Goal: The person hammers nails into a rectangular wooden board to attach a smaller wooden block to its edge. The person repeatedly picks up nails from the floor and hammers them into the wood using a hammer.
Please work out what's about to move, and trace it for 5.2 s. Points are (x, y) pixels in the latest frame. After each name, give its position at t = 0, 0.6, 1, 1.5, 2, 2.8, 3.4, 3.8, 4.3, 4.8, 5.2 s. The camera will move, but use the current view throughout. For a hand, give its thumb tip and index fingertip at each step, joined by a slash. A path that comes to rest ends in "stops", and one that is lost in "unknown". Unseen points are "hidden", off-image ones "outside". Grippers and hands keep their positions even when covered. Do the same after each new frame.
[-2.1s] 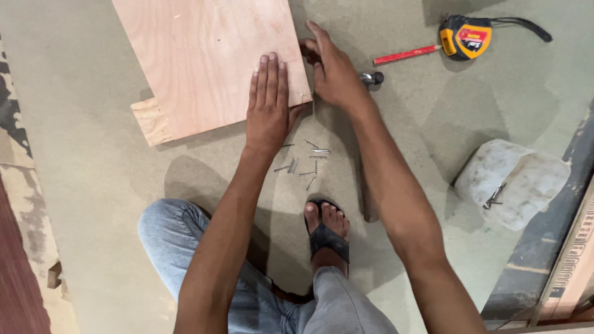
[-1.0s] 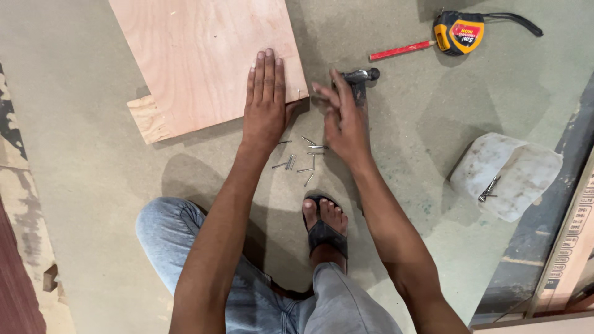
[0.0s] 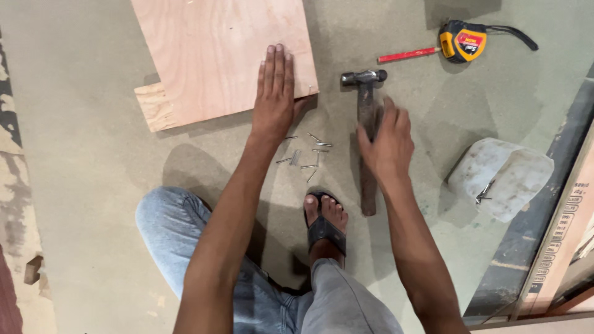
ball-peen hammer with wooden handle: (367, 130) (372, 130) (375, 132) (365, 123) (438, 111) (347, 114) (474, 227) (492, 244) (376, 109) (389, 115) (403, 112)
left hand: (310, 103)/(286, 54) (314, 93)/(284, 47) (315, 95)/(285, 48) (318, 91)/(286, 45) (310, 86)/(287, 42) (286, 117)/(288, 81) (288, 115)/(288, 82) (288, 111)/(287, 79) (252, 108)/(246, 76) (199, 106)/(183, 77) (210, 98)/(195, 70)
right hand: (362, 127)/(385, 99) (363, 149)/(371, 119) (366, 163)/(377, 153) (364, 161)/(378, 151) (396, 168)/(401, 170) (339, 144)/(350, 135) (368, 198)/(378, 182) (345, 157)/(353, 161) (365, 143)/(378, 145) (350, 125)/(350, 115) (340, 126)/(338, 120)

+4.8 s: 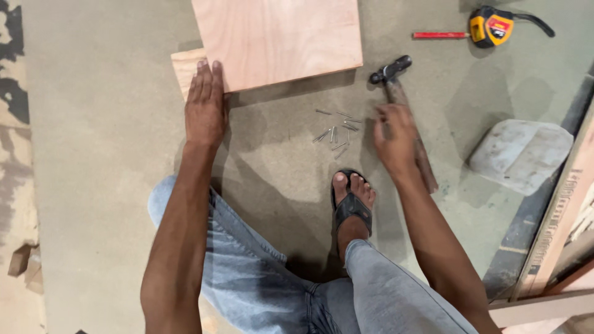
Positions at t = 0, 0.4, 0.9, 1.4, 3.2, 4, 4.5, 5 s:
ball-peen hammer with wooden handle: (405, 113) (417, 111) (417, 111) (417, 111) outside (346, 65) (349, 51) (330, 31)
small steel nail: hidden hidden (349, 107) hidden hidden (269, 46) (269, 36) (273, 36)
left hand: (225, 95)/(216, 63) (237, 88)/(228, 58) (331, 122)/(336, 104) (281, 114)/(279, 109) unknown
right hand: (377, 118)/(378, 108) (361, 121)/(360, 116) (356, 115)/(358, 87) (368, 111)/(376, 95) (407, 2)/(413, 2) (345, 80)/(344, 79) (347, 70)/(347, 70) (348, 78)/(352, 51)

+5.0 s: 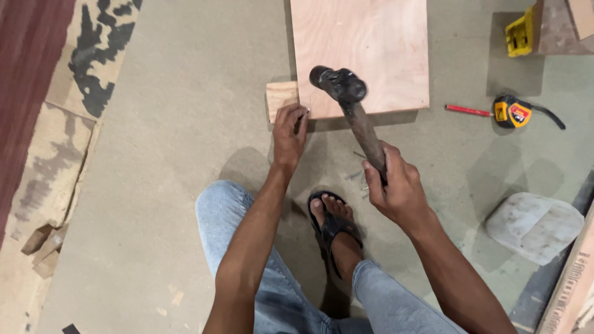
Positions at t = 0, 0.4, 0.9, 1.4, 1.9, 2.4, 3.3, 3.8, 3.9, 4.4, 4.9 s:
ball-peen hammer with wooden handle: (362, 130) (351, 141) (353, 145) (358, 141) (361, 142) (365, 162) (361, 153) (339, 153) (345, 137) (338, 146) (344, 143)
left hand: (307, 117)/(305, 111) (309, 117)/(305, 112) (307, 121)/(304, 113) (303, 124)/(302, 93) (303, 125)/(301, 94) (302, 125)/(299, 93) (301, 127)/(299, 95) (300, 127)/(298, 96) (300, 126)/(297, 94) (298, 124)/(298, 95) (294, 151)/(292, 125)
right hand: (368, 165)/(375, 148) (361, 174)/(369, 163) (355, 164)/(362, 156) (360, 164)/(365, 156) (361, 169)/(368, 156) (377, 173)/(375, 155) (364, 170)/(369, 164) (344, 172)/(353, 162) (352, 173)/(361, 160) (344, 170)/(352, 164) (350, 164)/(357, 157)

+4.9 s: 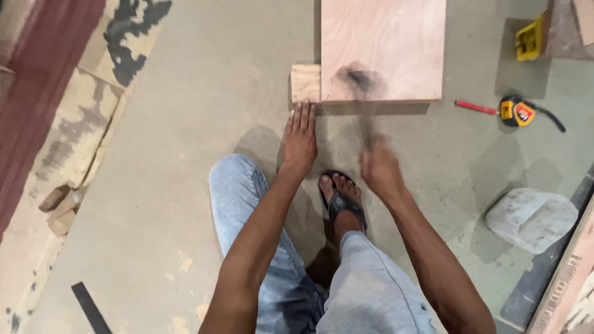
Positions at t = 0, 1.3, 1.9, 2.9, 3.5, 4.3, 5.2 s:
ball-peen hammer with wooden handle: (366, 122) (403, 147) (352, 133) (423, 113) (442, 129) (462, 124) (458, 124)
small steel nail: hidden hidden hidden hidden hidden (420, 100) (429, 76)
left hand: (310, 134)/(310, 108) (307, 136)/(308, 113) (306, 135)/(307, 112) (360, 104)/(377, 80) (351, 137)/(363, 125) (418, 105)/(419, 99) (423, 79)/(426, 73)
right hand: (368, 145)/(376, 139) (368, 157)/(369, 160) (353, 150)/(364, 146) (414, 131)/(410, 137) (429, 142)/(429, 146) (447, 141)/(445, 149) (449, 143)/(447, 147)

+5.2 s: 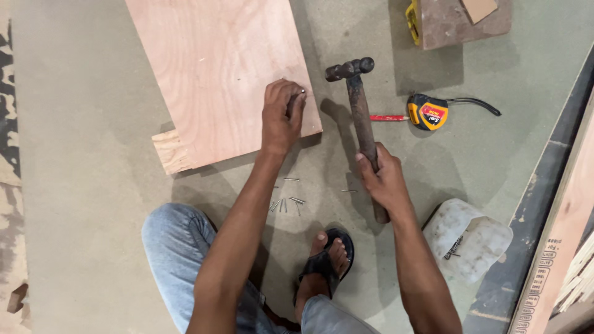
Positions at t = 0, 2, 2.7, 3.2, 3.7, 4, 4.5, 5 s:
ball-peen hammer with wooden handle: (364, 128) (376, 132) (380, 119) (455, 142) (512, 275) (378, 123) (366, 123) (340, 122)
small steel nail: (303, 92) (315, 90) (315, 90) (315, 90) hidden hidden hidden hidden
left hand: (302, 95)/(299, 89) (309, 150)/(304, 122) (297, 144)/(301, 116) (297, 141)/(301, 115) stops
right hand: (358, 155)/(360, 157) (369, 172)/(373, 171) (364, 172)/(375, 171) (380, 190)/(388, 182) (379, 197)/(383, 188) (356, 172)/(367, 170) (358, 173)/(368, 170) (348, 150)/(361, 146)

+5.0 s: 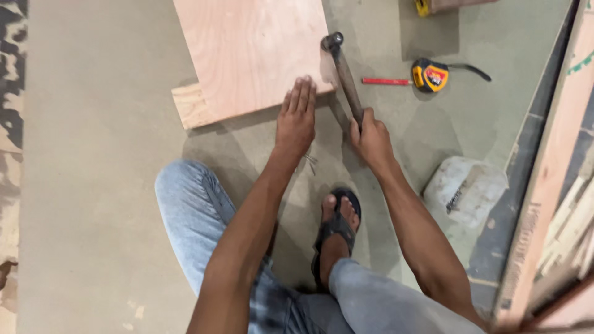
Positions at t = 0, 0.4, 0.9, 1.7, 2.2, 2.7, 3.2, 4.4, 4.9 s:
ball-peen hammer with wooden handle: (351, 93) (454, 94) (360, 80) (357, 86) (361, 84) (316, 81) (261, 91) (258, 96) (260, 103)
small steel nail: hidden hidden hidden hidden (240, 111) (217, 87) stops
left hand: (306, 110)/(313, 82) (305, 111)/(316, 82) (309, 103)/(320, 82) (316, 160)/(317, 157) (248, 114)/(244, 109) (220, 90)/(217, 85) (219, 90)/(213, 85) (273, 130)/(251, 101) (268, 133)/(250, 101)
right hand: (356, 118)/(367, 116) (381, 127)/(384, 124) (355, 107)/(365, 107) (351, 108)/(358, 111) (354, 112)/(361, 114) (317, 116)/(323, 118) (279, 126)/(283, 113) (281, 127)/(289, 117) (285, 139)/(292, 126)

